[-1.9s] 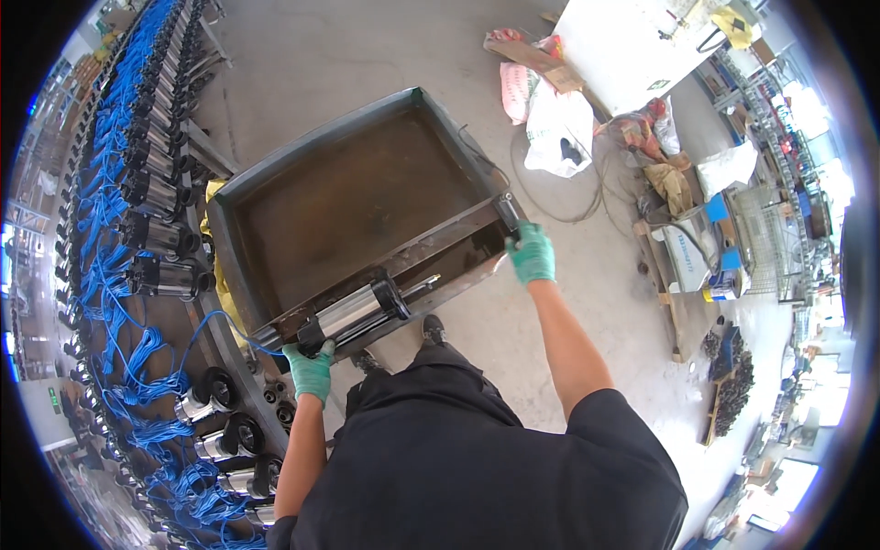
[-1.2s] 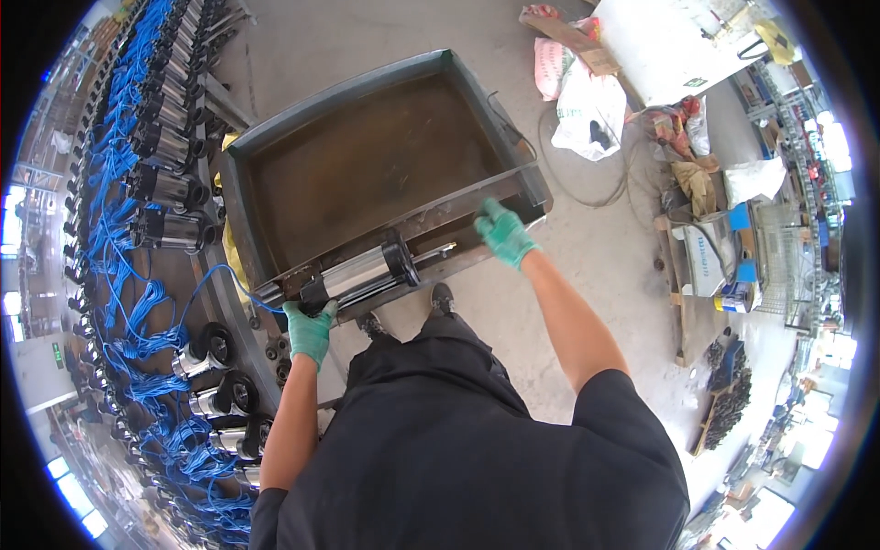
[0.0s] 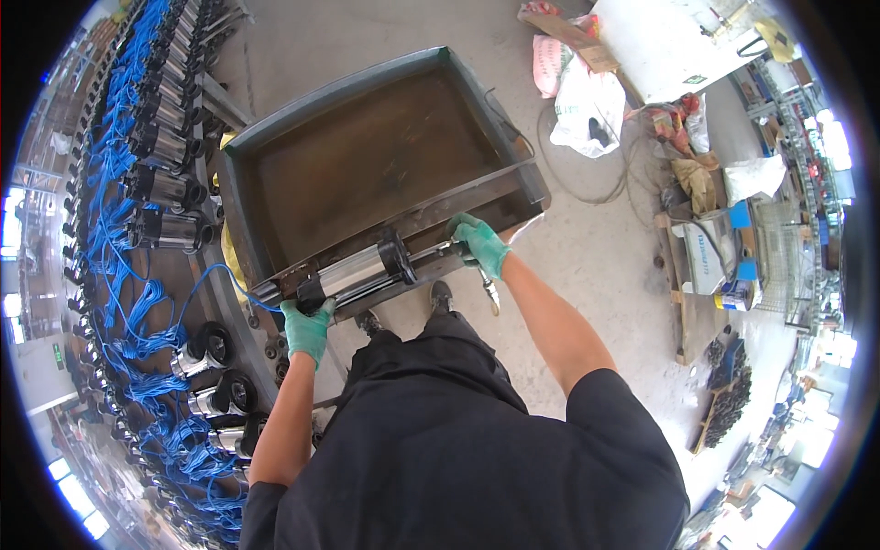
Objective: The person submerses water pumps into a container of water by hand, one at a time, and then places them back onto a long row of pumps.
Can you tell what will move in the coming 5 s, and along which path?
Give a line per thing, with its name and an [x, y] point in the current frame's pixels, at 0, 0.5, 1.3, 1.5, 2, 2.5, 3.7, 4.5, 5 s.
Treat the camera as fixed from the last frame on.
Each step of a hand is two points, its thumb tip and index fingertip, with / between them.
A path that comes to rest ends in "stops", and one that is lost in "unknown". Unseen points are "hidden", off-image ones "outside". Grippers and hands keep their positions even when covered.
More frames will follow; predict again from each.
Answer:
metal pneumatic tool with air hose: [476, 261] [541, 175] [536, 194] stops
metal T-handle rod: hidden hidden [284, 295] [284, 296] [293, 296] [305, 299] [309, 299] [301, 300] [301, 301]
left hand: [333, 299]/[308, 295] [339, 296]/[311, 294] [260, 315]/[261, 299] [265, 308]/[264, 294] [275, 298]/[273, 288] [288, 302]/[290, 298] [299, 309]/[296, 289] [284, 302]/[292, 300] [297, 316]/[293, 299]
right hand: [462, 231]/[455, 231] [533, 171]/[539, 170] [383, 225]/[386, 213] [385, 225]/[387, 216] [389, 222]/[390, 214] [391, 221]/[391, 215] [391, 223]/[392, 216] [392, 223]/[393, 216] [385, 227]/[388, 221]

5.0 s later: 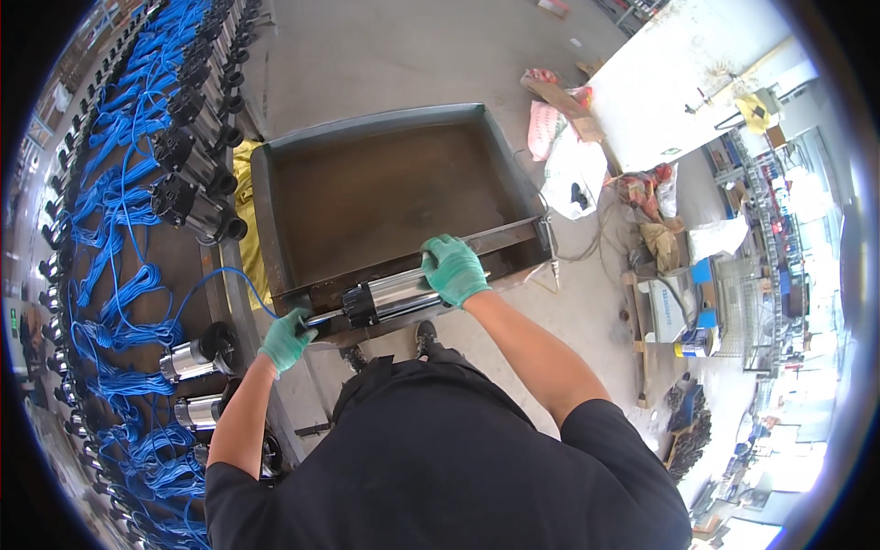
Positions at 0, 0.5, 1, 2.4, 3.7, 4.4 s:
left hand: [315, 332]/[313, 315] [314, 321]/[317, 322] [299, 305]/[299, 320] [311, 335]/[304, 325] [300, 322]/[303, 302] [293, 313]/[293, 313]

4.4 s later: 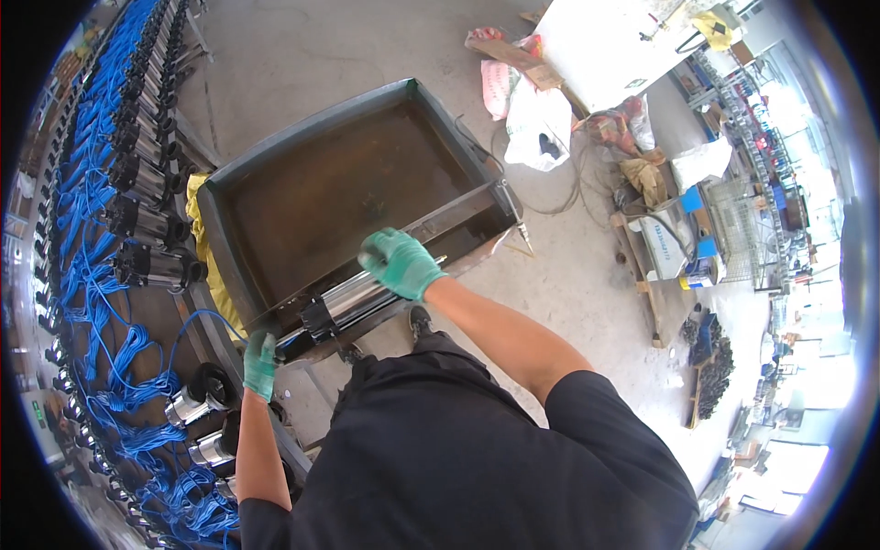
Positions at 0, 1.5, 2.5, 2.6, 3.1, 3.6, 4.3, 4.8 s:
steel and black water pump with blue cable: [352, 298] [369, 297] [372, 300] [372, 300] [364, 299] [362, 299] [362, 299] [370, 297]
metal pneumatic tool with air hose: [513, 205] [273, 377] [278, 376] [278, 376] [265, 372] [421, 286] [518, 205] [516, 201]
left hand: [270, 336]/[272, 335] [248, 348]/[259, 351] [268, 339]/[276, 343] [268, 339]/[276, 343] [250, 340]/[261, 342] [349, 281]/[353, 268] [240, 369]/[233, 355] [232, 347]/[233, 331]
right hand: [377, 249]/[380, 242] [373, 267]/[371, 255] [378, 260]/[376, 250] [378, 260]/[377, 249] [372, 265]/[370, 254] [449, 307]/[440, 290] [521, 222]/[525, 213] [408, 275]/[402, 267]

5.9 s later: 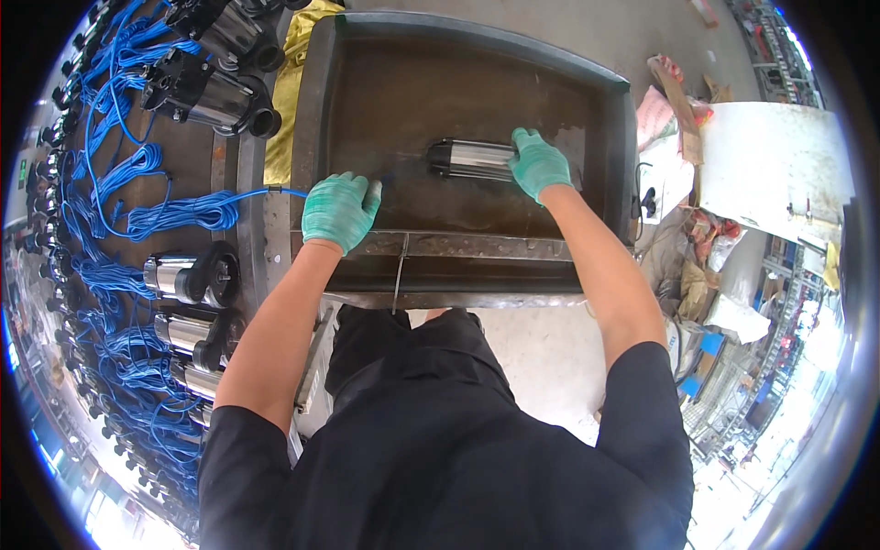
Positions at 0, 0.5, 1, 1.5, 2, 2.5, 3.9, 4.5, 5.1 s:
steel and black water pump with blue cable: [481, 159] [469, 160] [469, 160] [469, 160] [469, 160] [469, 160] [469, 160] [475, 158] [459, 158]
left hand: [375, 183]/[360, 193] [367, 183]/[353, 194] [355, 179]/[340, 191] stops
right hand: [519, 157]/[520, 140] [543, 181]/[549, 166] [601, 195]/[602, 200] [599, 196]/[599, 204] [598, 198]/[597, 205] unknown

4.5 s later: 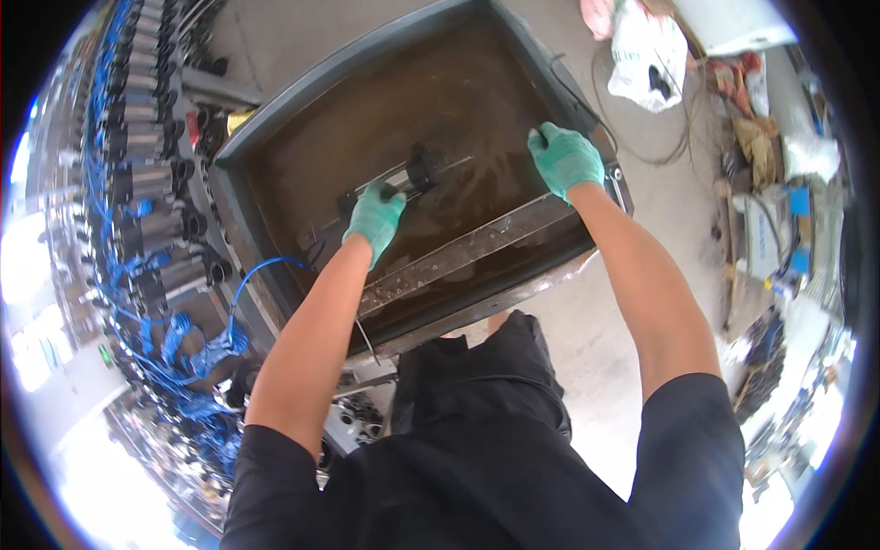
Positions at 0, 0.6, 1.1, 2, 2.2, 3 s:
steel and black water pump with blue cable: [392, 184] [387, 190] [391, 201] [388, 202] [387, 203] [328, 259]
left hand: [402, 195]/[394, 190] [391, 187]/[380, 188] [391, 203]/[385, 197] [391, 204]/[384, 198] [390, 204]/[384, 200] [328, 266]/[303, 283]

